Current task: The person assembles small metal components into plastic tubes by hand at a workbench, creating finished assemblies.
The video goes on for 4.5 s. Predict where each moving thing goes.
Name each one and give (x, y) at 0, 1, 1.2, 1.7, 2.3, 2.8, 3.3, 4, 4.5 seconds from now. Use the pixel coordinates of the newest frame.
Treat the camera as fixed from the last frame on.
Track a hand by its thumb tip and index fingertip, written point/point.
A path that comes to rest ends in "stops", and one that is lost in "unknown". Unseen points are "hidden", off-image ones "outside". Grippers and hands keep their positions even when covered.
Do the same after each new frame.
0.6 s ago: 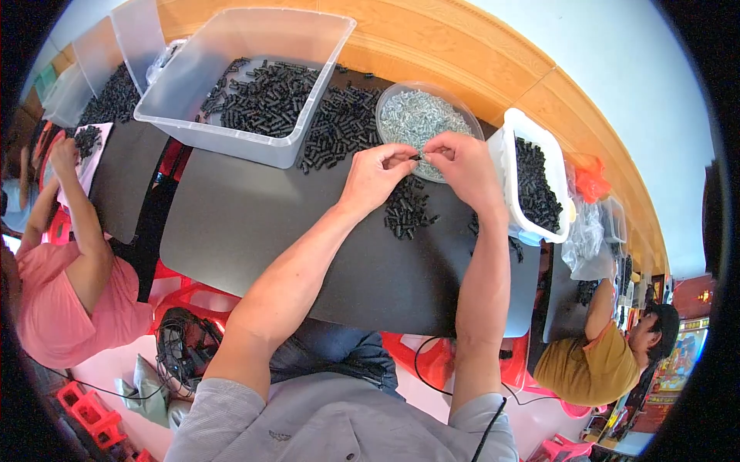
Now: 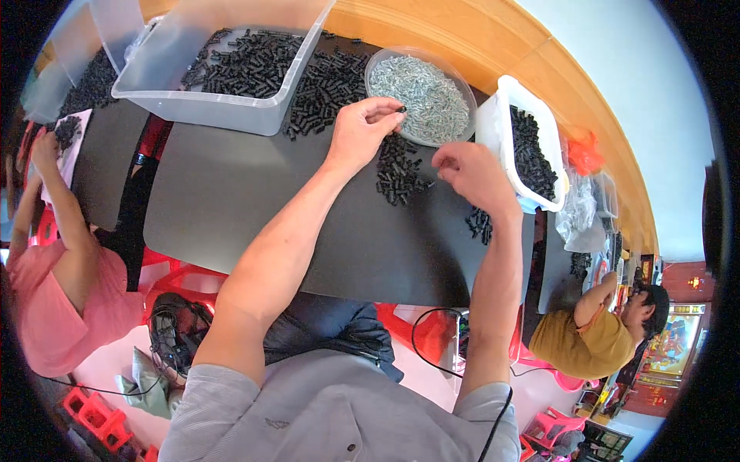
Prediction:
small black plunger pin: hidden (424, 174) (434, 144) (413, 109) hidden hidden hidden hidden hidden
left hand: (402, 116)/(403, 108) (404, 116)/(405, 107) (405, 117)/(405, 108) (405, 121)/(406, 113) (404, 120)/(406, 113) (400, 115)/(402, 112) (410, 133)/(410, 97) (407, 129)/(409, 104) (413, 131)/(414, 101)
right hand: (447, 171)/(439, 167) (430, 178)/(431, 172) (437, 149)/(434, 143) (420, 109)/(415, 101) (417, 110)/(413, 102) (411, 110)/(406, 102) (412, 112)/(410, 103) (416, 112)/(411, 114) (407, 115)/(401, 117)

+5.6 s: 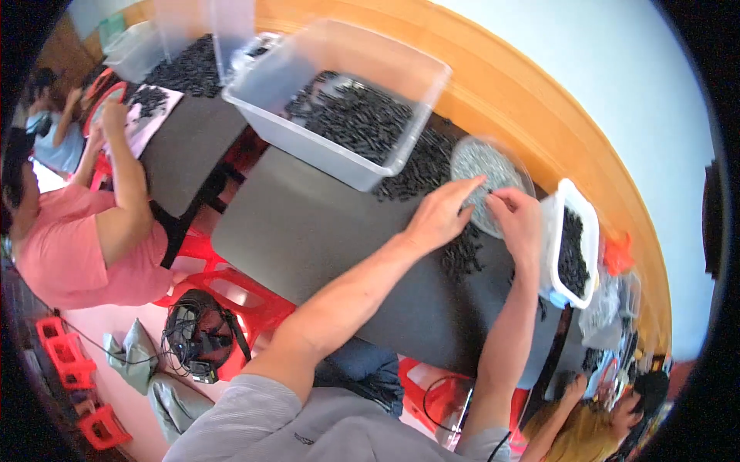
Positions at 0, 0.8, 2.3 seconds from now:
left hand: (471, 208)/(481, 177) (463, 181)/(461, 178) (462, 185)/(466, 176)
right hand: (486, 196)/(485, 195) (493, 248)/(493, 241) (507, 235)/(508, 230)

